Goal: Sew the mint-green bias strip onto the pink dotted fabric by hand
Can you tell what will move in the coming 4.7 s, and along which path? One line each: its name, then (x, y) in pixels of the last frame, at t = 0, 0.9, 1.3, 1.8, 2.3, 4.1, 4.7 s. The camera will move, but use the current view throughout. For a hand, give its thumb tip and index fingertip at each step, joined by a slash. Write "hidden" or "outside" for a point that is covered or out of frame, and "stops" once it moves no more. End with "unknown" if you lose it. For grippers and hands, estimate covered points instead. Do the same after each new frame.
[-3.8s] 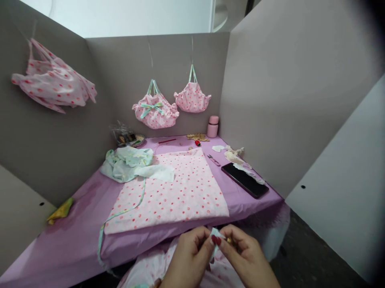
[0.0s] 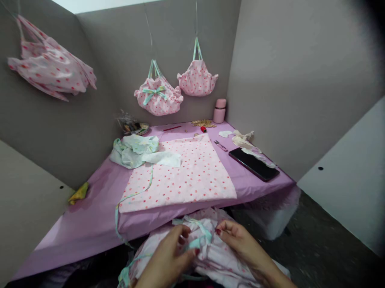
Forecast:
mint-green bias strip: (197, 242) (175, 236) (204, 249) (206, 244) (205, 246) (196, 269) (218, 247)
left hand: (193, 247)/(192, 234) (142, 225)/(140, 229) (204, 262)/(210, 239) (205, 246)/(206, 260) (199, 245)/(204, 254) (171, 267)/(177, 257) (215, 238)/(219, 245)
right hand: (216, 229)/(221, 235) (209, 257)/(215, 272) (209, 244)/(214, 264) (211, 237)/(212, 241) (209, 249)/(208, 247) (219, 240)/(225, 251) (218, 238)/(224, 250)

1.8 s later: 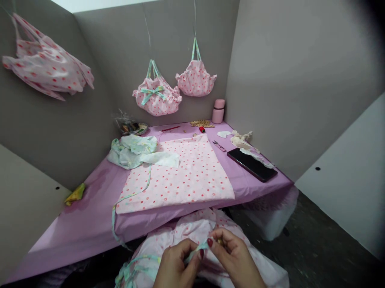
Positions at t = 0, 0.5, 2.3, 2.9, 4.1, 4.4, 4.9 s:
mint-green bias strip: (203, 246) (201, 249) (192, 272) (215, 249) (218, 254) (217, 246) (219, 245)
left hand: (202, 248)/(203, 263) (196, 247)/(201, 256) (167, 270)/(173, 259) (212, 240)/(216, 247) (219, 245)/(213, 258) (213, 241)/(218, 251) (212, 249)/(218, 250)
right hand: (208, 239)/(209, 243) (206, 251)/(205, 249) (216, 242)/(222, 253) (215, 240)/(221, 252) (218, 242)/(222, 258) (218, 241)/(222, 255) (219, 239)/(221, 253)

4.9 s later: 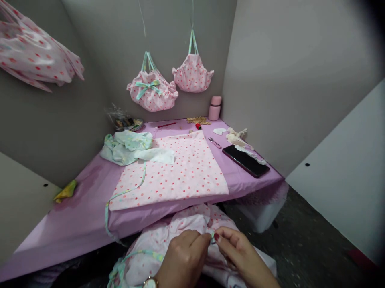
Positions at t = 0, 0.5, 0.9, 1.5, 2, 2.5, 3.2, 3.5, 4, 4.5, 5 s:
mint-green bias strip: (212, 238) (212, 238) (212, 238) (211, 236) (214, 232) (210, 235) (205, 239) (202, 237) (203, 241) stops
left hand: (205, 242)/(211, 243) (202, 243)/(206, 250) (202, 240)/(206, 247) (199, 237)/(197, 256) (194, 249)/(206, 243) (199, 251)/(204, 250) (186, 244)/(192, 259) (190, 244)/(194, 248) (197, 244)/(204, 248) stops
right hand: (212, 232)/(214, 245) (216, 228)/(221, 241) (219, 223)/(224, 235) (223, 221)/(226, 231) (223, 219)/(228, 231) (219, 222)/(226, 232) (214, 225)/(220, 237) (212, 226)/(219, 237) (206, 231)/(215, 244) (201, 249)/(201, 232) (205, 237)/(207, 248)

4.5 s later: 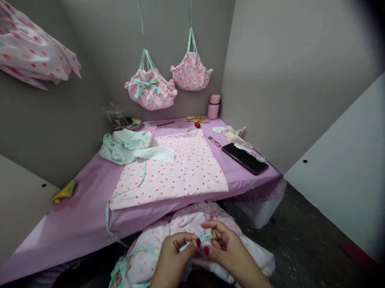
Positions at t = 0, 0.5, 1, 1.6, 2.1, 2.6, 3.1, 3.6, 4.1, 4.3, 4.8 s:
mint-green bias strip: (204, 238) (202, 240) (204, 244) (207, 242) (209, 242) (209, 246) (204, 248) (207, 244) (207, 245) (203, 246) (202, 239)
left hand: (200, 239)/(204, 245) (198, 242)/(206, 246) (207, 246)/(208, 253) (203, 243)/(207, 246) (199, 249)/(207, 255) (202, 249)/(209, 256) (203, 254)/(206, 238) (204, 246)/(210, 250) (208, 244)/(210, 253) (209, 248)/(208, 254) (201, 235)/(199, 250)
right hand: (203, 246)/(202, 229) (206, 233)/(209, 245) (204, 239)/(207, 249) (208, 233)/(209, 242) (211, 229)/(214, 245) (208, 234)/(216, 253) (207, 243)/(208, 251) (206, 246)/(206, 247) (207, 238)/(209, 250) (206, 237)/(208, 248) (205, 231)/(207, 242)

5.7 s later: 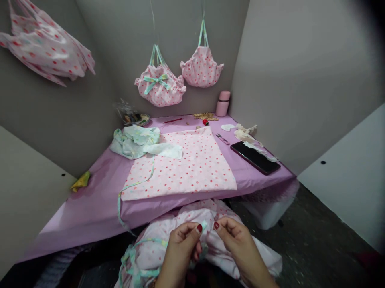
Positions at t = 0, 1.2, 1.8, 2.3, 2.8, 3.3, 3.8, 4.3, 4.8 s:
mint-green bias strip: (205, 228) (206, 232) (207, 232) (206, 233) (209, 233) (209, 232) (209, 238) (209, 238) (206, 238)
left hand: (204, 224)/(204, 232) (205, 231)/(209, 235) (204, 233)/(209, 232) (205, 235)/(212, 237) (205, 232)/(210, 238) (205, 233)/(210, 235) (206, 236)/(213, 236) (205, 240)/(215, 243) (204, 237)/(211, 243)
right hand: (212, 222)/(216, 236) (212, 237)/(201, 233) (212, 237)/(202, 226) (215, 240)/(202, 231) (212, 234)/(206, 237) (212, 233)/(210, 238) (212, 228)/(205, 229) (210, 227)/(211, 238) (214, 213)/(215, 218)

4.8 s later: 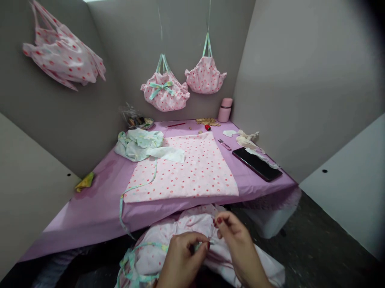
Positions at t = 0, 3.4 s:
mint-green bias strip: (208, 244) (193, 253)
left hand: (206, 243)/(213, 250) (190, 228)/(195, 230)

